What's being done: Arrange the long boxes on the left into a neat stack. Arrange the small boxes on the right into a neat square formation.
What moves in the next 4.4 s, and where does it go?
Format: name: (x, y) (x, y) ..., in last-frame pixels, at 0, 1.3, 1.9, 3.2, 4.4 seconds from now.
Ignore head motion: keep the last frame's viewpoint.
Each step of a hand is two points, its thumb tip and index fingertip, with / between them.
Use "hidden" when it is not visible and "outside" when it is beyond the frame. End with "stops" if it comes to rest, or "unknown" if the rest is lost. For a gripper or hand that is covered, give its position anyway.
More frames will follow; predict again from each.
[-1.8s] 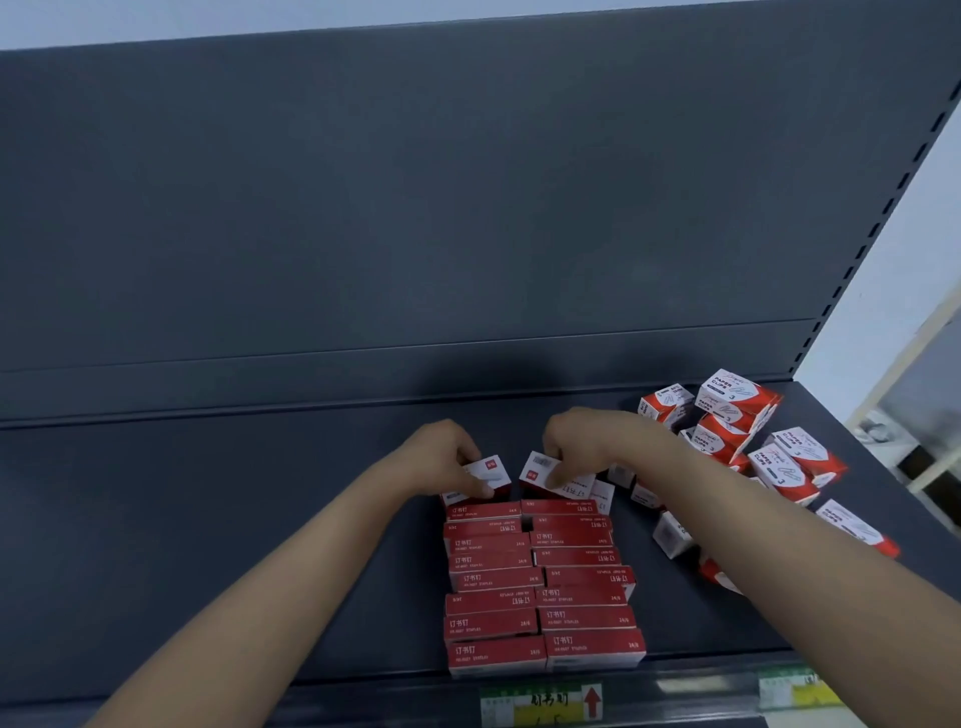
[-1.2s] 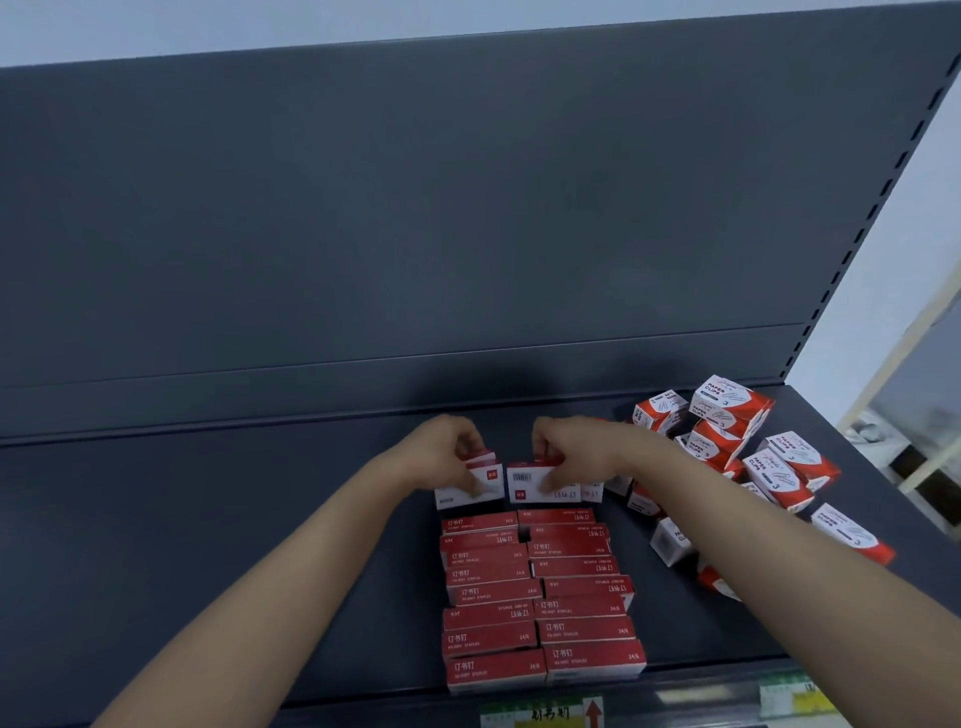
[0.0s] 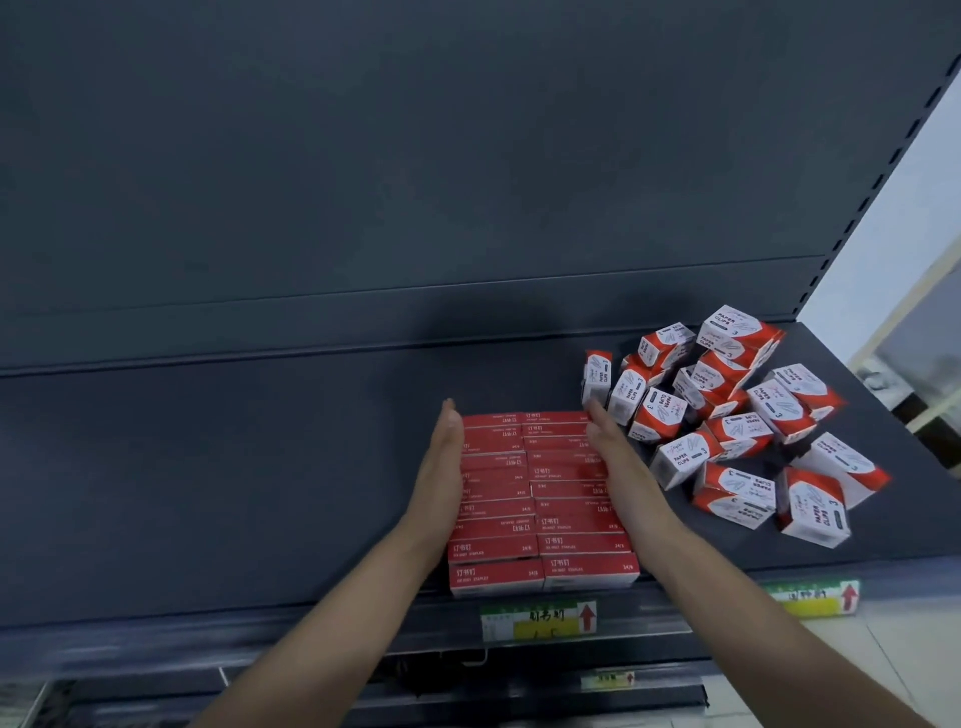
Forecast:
small paper clip box: (734, 495) (734, 495) (777, 505) (783, 544) (818, 568)
small paper clip box: (812, 507) (812, 507) (817, 515) (795, 541) (790, 539)
left hand: (466, 401)/(462, 398) (457, 399)/(440, 359) (769, 503)/(773, 449) (769, 572)/(760, 516) (709, 468)/(690, 443)
right hand: (587, 419)/(581, 392) (636, 421)/(635, 377) (843, 530)/(780, 474) (799, 560)/(750, 502) (822, 490)/(842, 458)

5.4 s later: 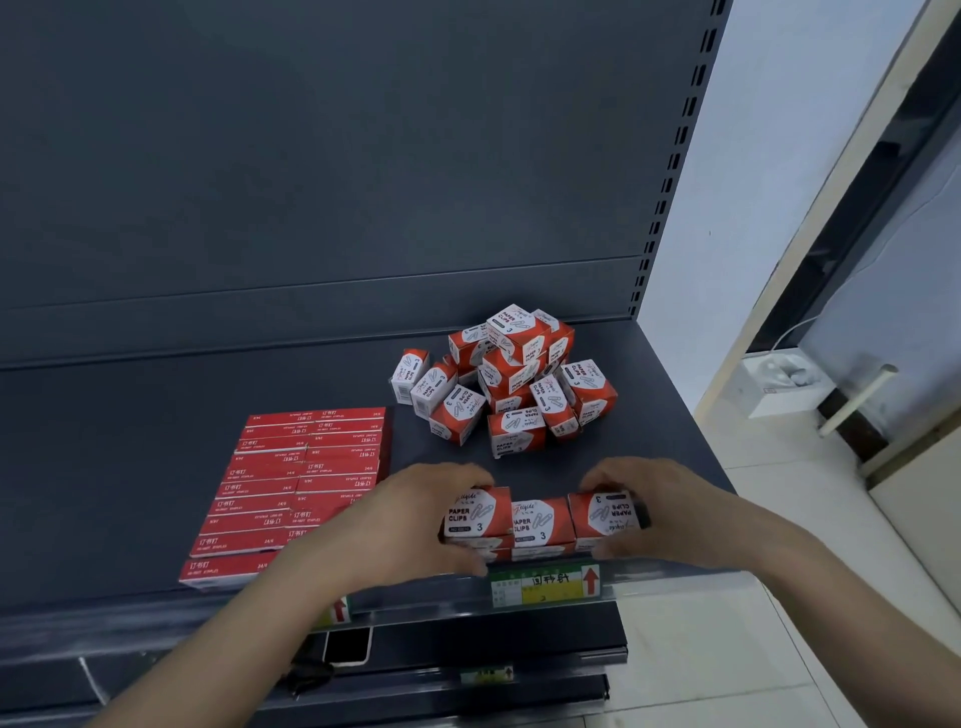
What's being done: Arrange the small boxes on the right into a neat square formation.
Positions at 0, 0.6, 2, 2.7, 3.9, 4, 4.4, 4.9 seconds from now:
small paper clip box: (517, 431) (521, 427) (545, 506) (478, 513) stops
small paper clip box: (554, 405) (551, 402) (614, 501) (547, 506) stops
small paper clip box: (587, 387) (587, 387) (587, 387) (608, 419) (618, 496) stops
small paper clip box: (456, 413) (456, 413) (456, 413) hidden (464, 406) (467, 408) (466, 448) (482, 478)
left hand: (498, 561)/(510, 470) (522, 433)/(505, 402) (548, 543)/(550, 479) (598, 396)/(562, 399) (491, 429)/(455, 376) (488, 429)/(458, 378) (474, 464)/(470, 422) (480, 473)/(488, 465)
right hand: (582, 547)/(571, 496) (542, 434)/(535, 368) (602, 537)/(578, 474) (566, 440)/(583, 387) (582, 528)/(588, 462) (576, 534)/(578, 465) (579, 537)/(563, 474) (593, 369)/(603, 355)

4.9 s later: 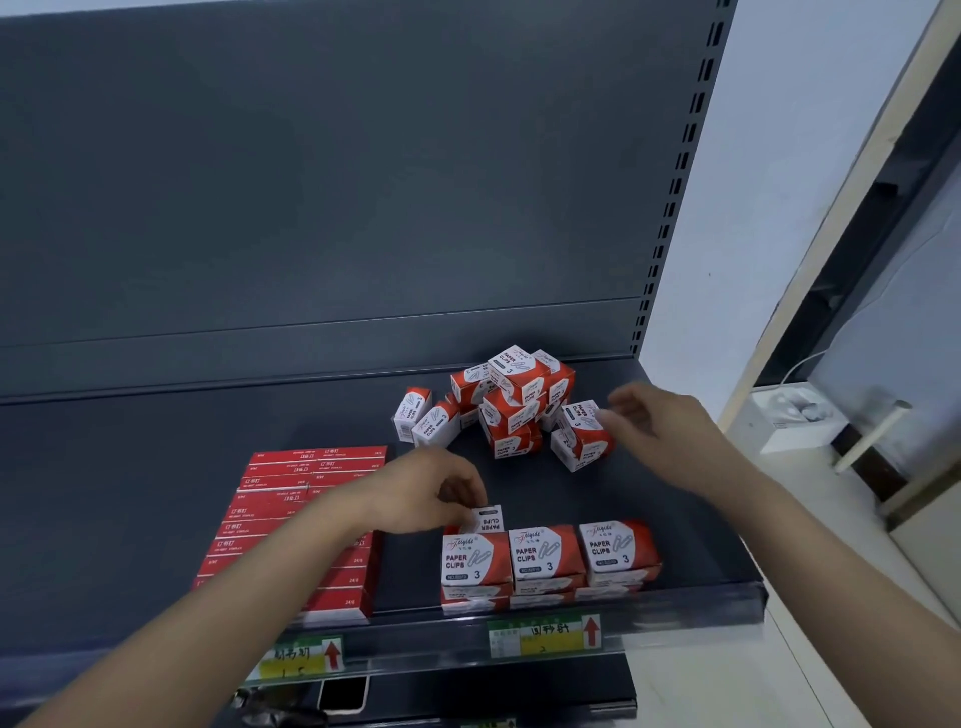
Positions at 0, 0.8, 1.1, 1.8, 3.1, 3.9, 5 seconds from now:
small paper clip box: (517, 372) (489, 451) (496, 458) (542, 507) (535, 513) hidden hidden
small paper clip box: (583, 426) (593, 449) (596, 486) (600, 502) (595, 509) stops
small paper clip box: (508, 411) (508, 411) (508, 411) (508, 411) (472, 437) (473, 508) (472, 509)
small paper clip box: hidden hidden (545, 460) (545, 460) (532, 451) (532, 494) (534, 505)
left hand: (479, 516)/(487, 507) (497, 450)/(463, 441) (508, 467)/(478, 446) (553, 517)/(535, 495) (474, 466)/(491, 415) (441, 489)/(503, 458) (471, 432)/(464, 436)
right hand: (592, 412)/(603, 397) (593, 478)/(585, 441) (589, 504)/(573, 476) (601, 500)/(585, 488) (527, 468)/(522, 427) (505, 507)/(503, 466) (525, 450)/(520, 449)

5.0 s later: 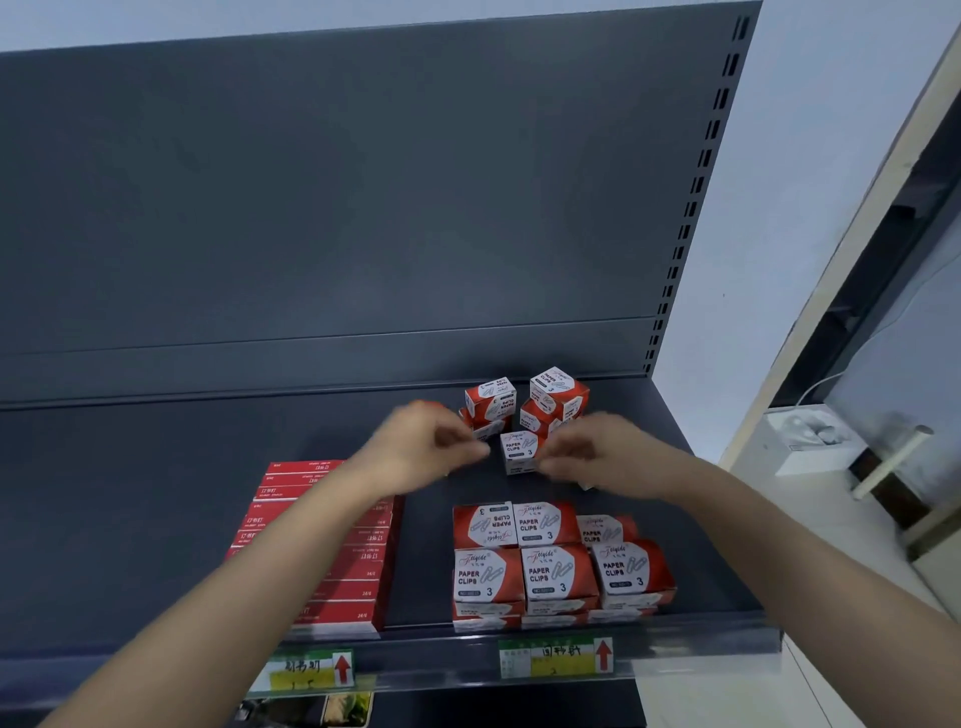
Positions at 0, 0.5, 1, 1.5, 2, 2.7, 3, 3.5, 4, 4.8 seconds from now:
small paper clip box: hidden (553, 387) (594, 460) (609, 515) stops
small paper clip box: hidden (459, 438) (472, 458) (473, 486) (471, 489) (485, 492) (485, 492) (485, 492) hidden hidden
small paper clip box: (590, 459) (590, 459) (590, 459) (590, 459) (590, 459) (576, 466) (547, 478) (540, 491) stops
small paper clip box: (427, 421) (427, 421) (427, 421) (427, 421) (427, 421) (429, 422) (453, 435) (475, 443) (485, 479) (482, 485)
small paper clip box: (521, 452) (521, 452) (521, 452) (521, 452) (521, 452) (521, 452) (521, 452) (521, 452) (522, 447) (539, 434)
left hand: (486, 448)/(478, 452) (465, 440)/(442, 421) (483, 471)/(457, 447) (465, 495)/(471, 466) (457, 517)/(475, 475) (443, 438)/(410, 427) (449, 441)/(445, 428) (494, 456)/(468, 436) (480, 471)/(473, 458) (475, 413)/(475, 413)
right hand: (538, 467)/(533, 466) (541, 398)/(555, 362) (580, 478)/(566, 429) (593, 518)/(578, 495) (606, 457)/(593, 444) (577, 482)/(577, 454) (543, 491)/(543, 465) (531, 467)/(530, 465) (536, 444)/(533, 439) (531, 444)/(523, 413)

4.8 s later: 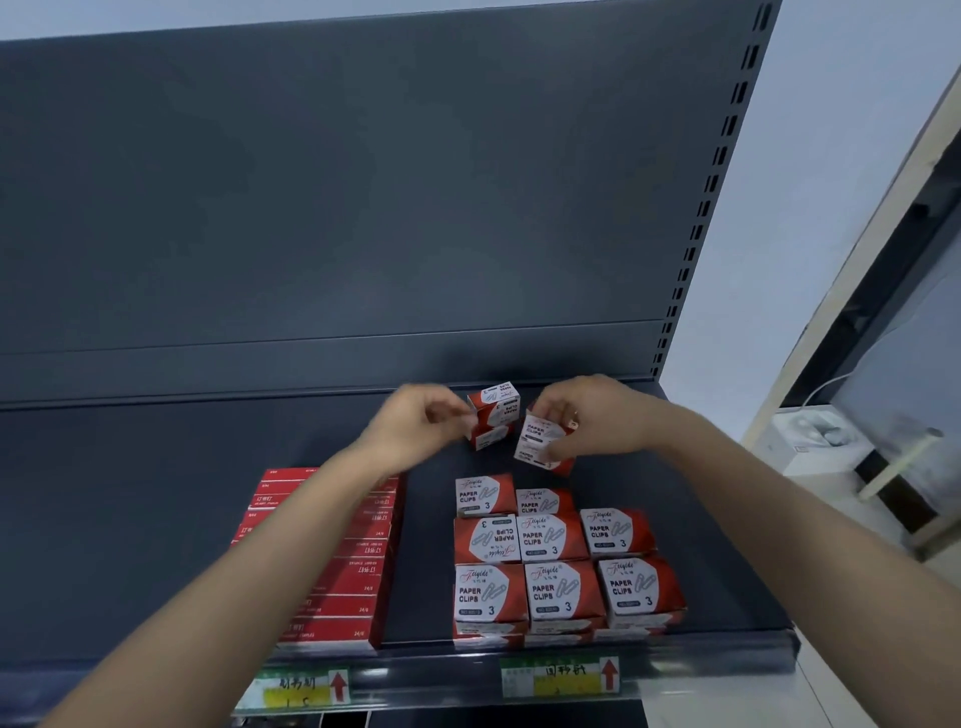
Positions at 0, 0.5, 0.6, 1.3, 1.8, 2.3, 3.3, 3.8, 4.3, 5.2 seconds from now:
small paper clip box: (544, 443) (601, 497) (602, 497) (602, 497) (602, 497) hidden hidden hidden hidden hidden
small paper clip box: (494, 404) (498, 404) (505, 401) (546, 414) (557, 437) (548, 486) stops
small paper clip box: (553, 412) (553, 412) (553, 412) (592, 429) (626, 444) (612, 473) (607, 487) stops
small paper clip box: hidden (566, 432) (566, 432) (566, 432) (566, 432) (566, 432) (566, 432) (564, 425) (558, 428) (478, 458)
left hand: (478, 420)/(478, 420) (504, 407)/(493, 394) (507, 400)/(497, 392) (550, 394)/(529, 390) (589, 398)/(576, 405) (582, 501)/(586, 457) (559, 492)/(559, 489) (509, 401)/(504, 378) (497, 444)/(485, 410) (471, 423)/(482, 439)
right hand: (536, 453)/(528, 421) (595, 492)/(587, 477) (593, 468)/(590, 464) (558, 431)/(550, 394) (634, 466)/(620, 429) (582, 478)/(622, 454) (606, 473)/(626, 480) (591, 419)/(571, 403) (558, 444)/(553, 411) (472, 466)/(475, 445)

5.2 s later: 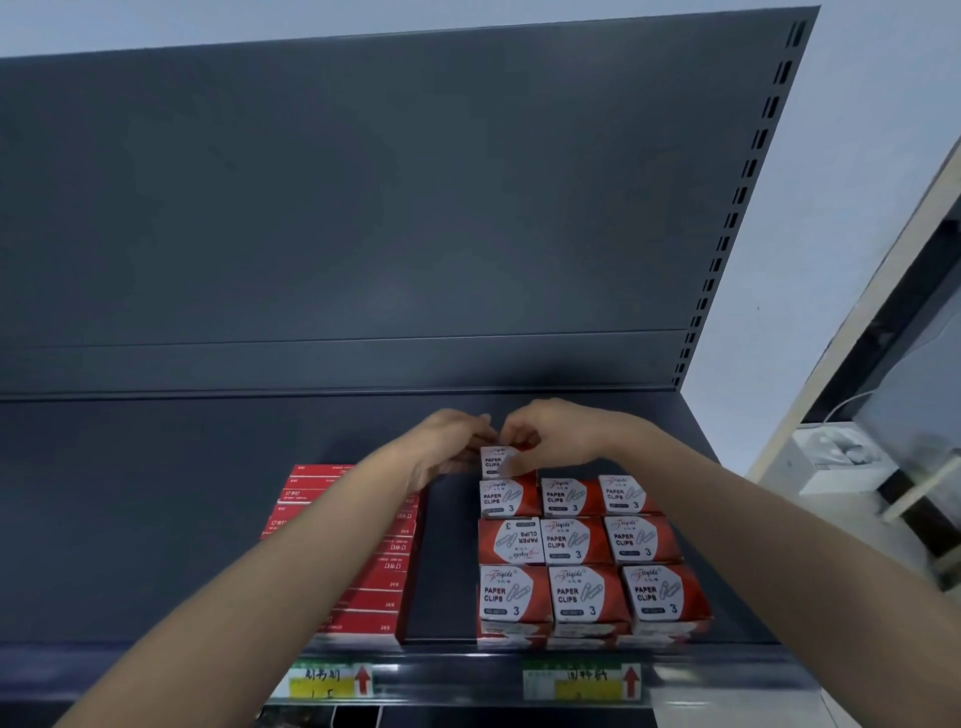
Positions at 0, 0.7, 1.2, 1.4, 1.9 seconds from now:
left hand: (494, 426)/(505, 442) (458, 459)/(504, 477) (476, 469)/(531, 490) (474, 469)/(527, 487) (481, 463)/(531, 482)
right hand: (495, 469)/(497, 449) (683, 436)/(669, 432) (655, 499)/(614, 508) (659, 497)/(613, 511) (655, 489)/(618, 497)

